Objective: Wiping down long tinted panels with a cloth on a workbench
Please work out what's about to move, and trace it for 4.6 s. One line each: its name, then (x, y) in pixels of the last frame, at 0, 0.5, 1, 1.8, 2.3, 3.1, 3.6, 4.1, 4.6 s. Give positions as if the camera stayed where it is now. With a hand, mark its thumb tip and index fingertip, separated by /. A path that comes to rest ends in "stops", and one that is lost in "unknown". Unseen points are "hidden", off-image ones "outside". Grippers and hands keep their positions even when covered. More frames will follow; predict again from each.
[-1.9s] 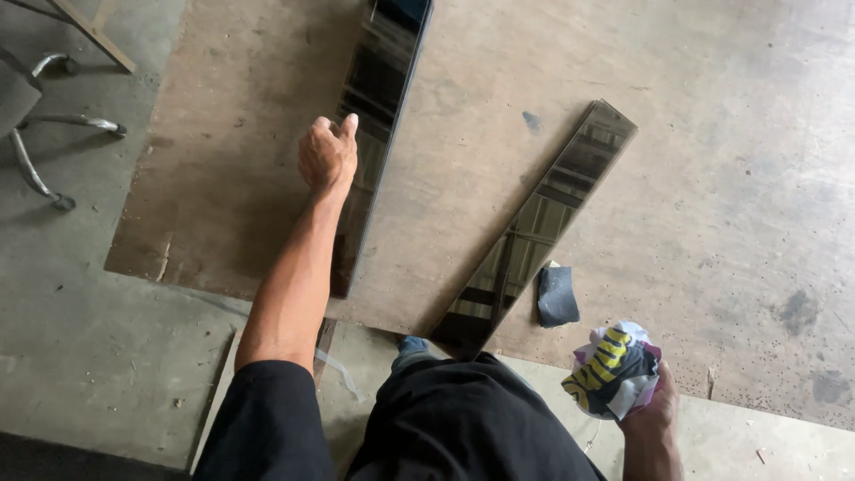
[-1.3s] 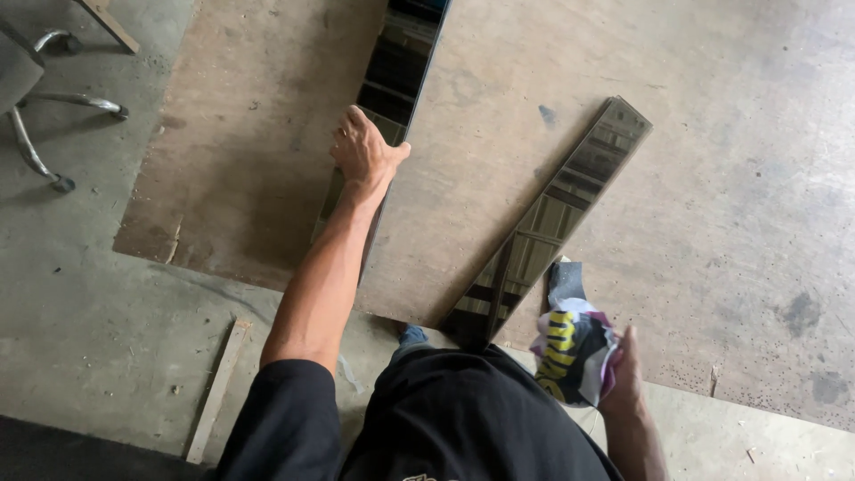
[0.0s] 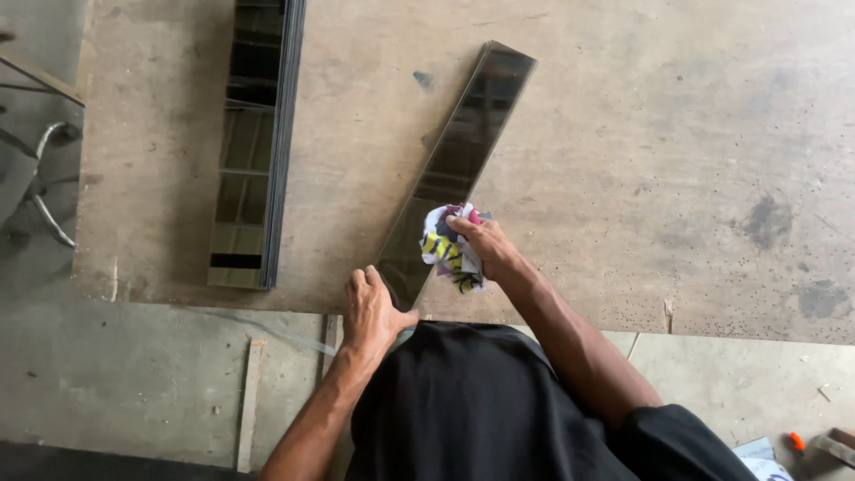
multicolored cloth rag: (452, 246) (517, 278) (547, 273) (431, 239) (604, 166) (658, 168) (536, 151) (602, 139) (686, 115)
long tinted glass panel: (452, 180) (559, 219) (542, 231) (561, 201) (565, 197) (560, 187) (649, 174) (611, 161) (596, 152)
left hand: (420, 317)/(373, 273) (439, 302)/(395, 219) (357, 242)/(408, 248) (361, 207)/(399, 224) (367, 198)/(410, 207) (382, 160)/(414, 177) (479, 192)/(449, 203) (441, 179)/(445, 180) (428, 147)/(430, 153)
right hand: (444, 221)/(449, 231) (519, 259)/(518, 260) (560, 247)/(546, 266) (424, 272)/(412, 225) (567, 197)/(571, 164) (644, 175)/(639, 154) (493, 187)/(491, 112) (635, 135)/(604, 147) (708, 123)/(676, 127)

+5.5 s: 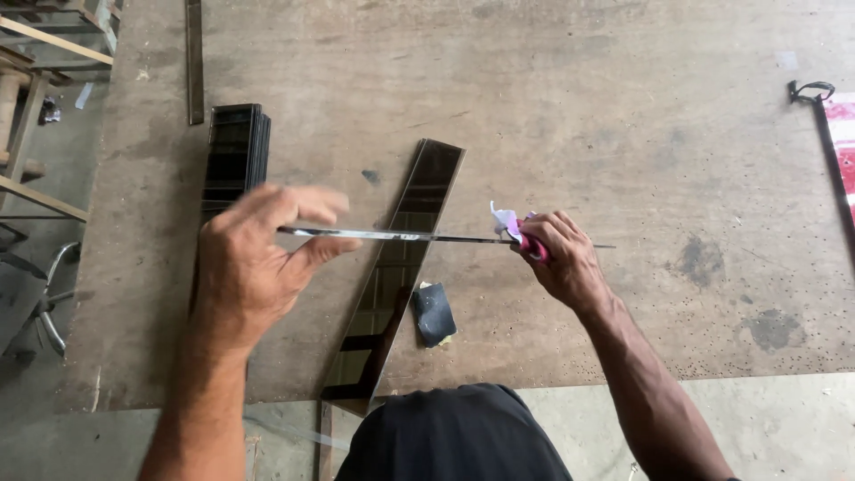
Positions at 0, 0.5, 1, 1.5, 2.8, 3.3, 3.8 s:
multicolored cloth rag: (520, 232) (520, 276) (296, 287) (547, 256) (549, 252) (639, 265) (471, 253)
long tinted glass panel: (441, 239) (422, 273) (410, 283) (418, 287) (424, 298) (466, 289) (477, 263)
left hand: (359, 243)/(327, 210) (234, 233)/(283, 203) (227, 243)/(305, 242) (247, 263)/(308, 280) (288, 313)/(292, 315) (358, 328)/(258, 182) (261, 247)/(286, 216)
right hand: (519, 244)/(522, 233) (500, 290)/(503, 280) (255, 349)/(244, 277) (529, 250)/(522, 257) (573, 237)/(557, 250) (680, 265)/(647, 234) (404, 362)/(450, 261)

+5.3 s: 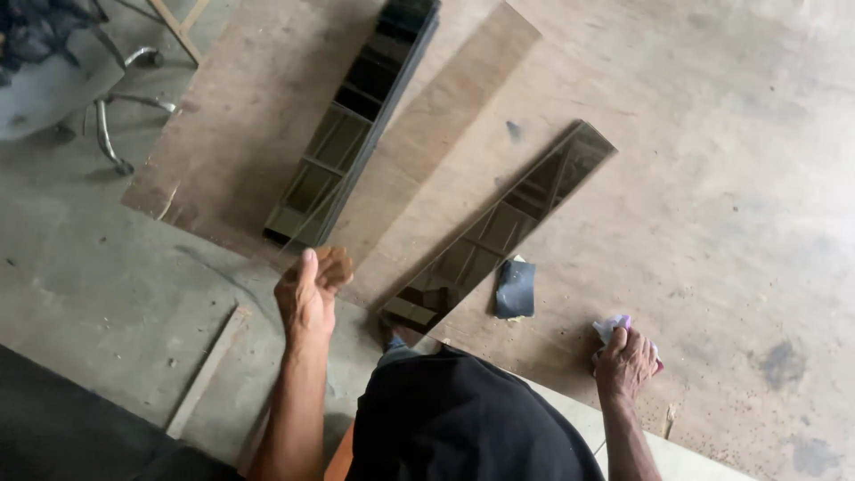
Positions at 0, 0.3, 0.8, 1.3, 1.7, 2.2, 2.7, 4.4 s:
multicolored cloth rag: (623, 342) (616, 338) (611, 341) (612, 342) (606, 337) (559, 326) (507, 292) (645, 191)
long tinted glass panel: (421, 140) (338, 106) (325, 114) (345, 124) (348, 105) stops
long tinted glass panel: (501, 230) (501, 230) (501, 230) (501, 230) (501, 230) (500, 226) (491, 238) (567, 210)
left hand: (311, 251)/(329, 250) (273, 216)/(295, 214) (234, 214)/(248, 245) (324, 237)/(273, 205) (413, 328)/(375, 269) (415, 339)/(387, 290) (428, 348)/(393, 295) (518, 221)/(505, 212)
right hand: (618, 340)/(625, 326) (624, 323)/(622, 327) (625, 318)/(624, 332) (624, 319)/(630, 327) (603, 318)/(611, 330) (542, 310)/(550, 316) (498, 253)/(497, 274) (622, 243)/(642, 147)

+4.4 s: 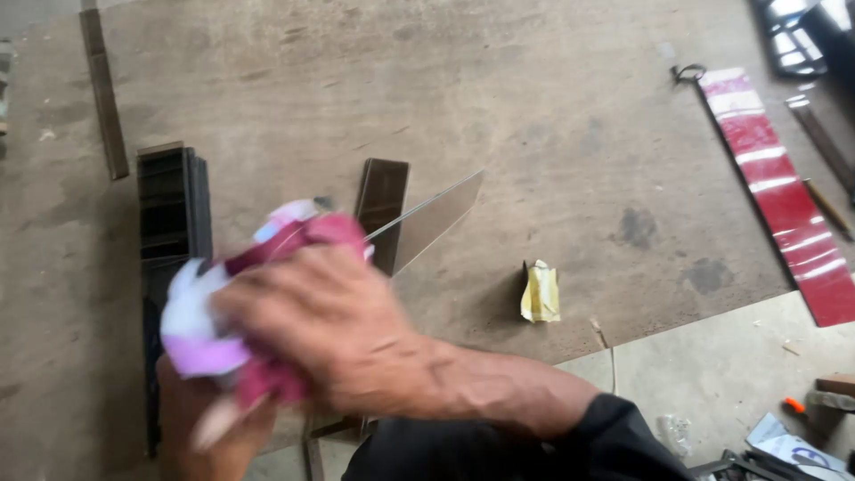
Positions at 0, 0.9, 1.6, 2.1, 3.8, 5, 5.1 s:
multicolored cloth rag: (267, 297) (404, 180) (481, 122) (343, 194) (543, 127) (451, 166) (486, 170)
long tinted glass panel: (367, 261) (383, 245) (351, 237) (362, 244) (341, 100) (328, 233) (300, 241)
left hand: (280, 332)/(273, 328) (304, 304)/(311, 299) (248, 257)/(254, 265) (267, 276)/(252, 305) (369, 6)/(330, 39) (166, 245)/(187, 258) (157, 263)/(184, 264)
right hand: (258, 362)/(252, 259) (405, 181)/(397, 209) (495, 112)/(476, 122) (306, 206)/(294, 217) (606, 118)/(545, 91) (474, 152)/(456, 160) (513, 161)/(491, 159)

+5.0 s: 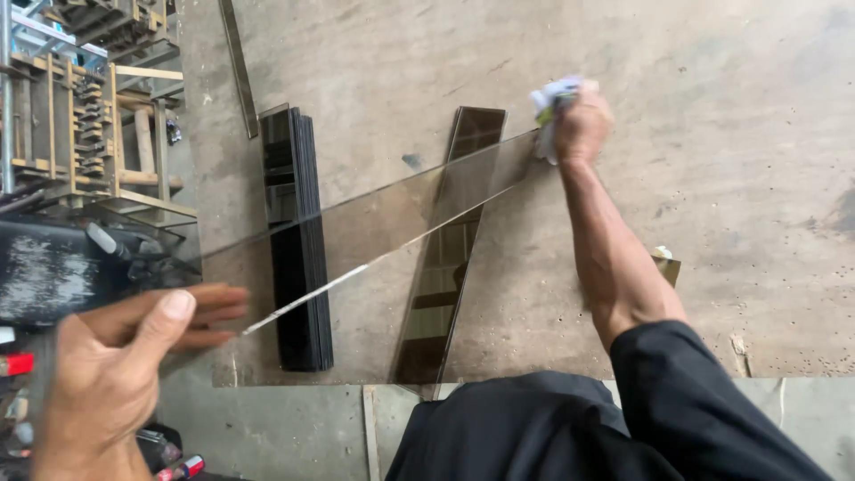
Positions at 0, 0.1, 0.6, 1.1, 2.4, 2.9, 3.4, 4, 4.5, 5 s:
multicolored cloth rag: (556, 112) (603, 119) (293, 297) (519, 159) (426, 300) (481, 253) (581, 178) (507, 217) (485, 252) (498, 240)
long tinted glass panel: (374, 227) (344, 238) (400, 245) (394, 257) (429, 316) (434, 314) (435, 302) (339, 192) (475, 179) (491, 257)
left hand: (182, 285)/(213, 284) (177, 302)/(216, 286) (233, 313)/(246, 308) (257, 321)/(284, 316) (318, 448)/(346, 404) (313, 441)/(350, 407) (271, 435)/(320, 388) (238, 276)/(87, 207) (433, 251)/(415, 264) (427, 328)/(409, 337)
right hand: (590, 92)/(564, 104) (647, 104)/(612, 103) (254, 344)/(240, 293) (499, 145)/(496, 141) (415, 314)/(382, 295) (463, 239)/(462, 250) (590, 160)/(583, 146) (469, 218)/(475, 208) (497, 178)/(488, 208) (430, 255)/(431, 234)

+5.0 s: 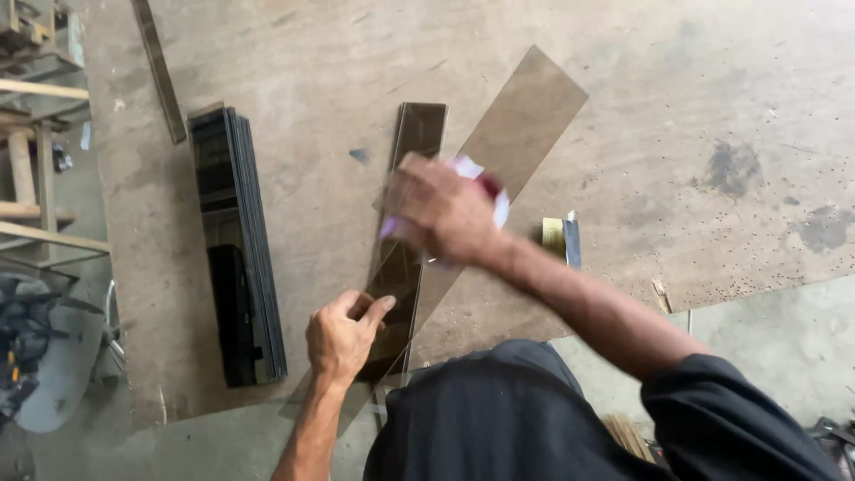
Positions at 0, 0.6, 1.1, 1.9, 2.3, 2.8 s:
multicolored cloth rag: (457, 200) (475, 115) (453, 317) (524, 336) (537, 329) (513, 338)
long tinted glass panel: (448, 227) (449, 225) (276, 227) (216, 251) (223, 232) (223, 232)
left hand: (394, 301)/(376, 315) (380, 316)/(368, 334) (269, 313)/(277, 335) (197, 273)/(210, 285) (235, 264)/(180, 274) (256, 243)/(189, 249)
right hand: (395, 221)/(394, 200) (472, 108)/(455, 117) (449, 264)/(445, 274) (512, 297)/(519, 306) (529, 300)/(535, 295) (512, 300)/(515, 311)

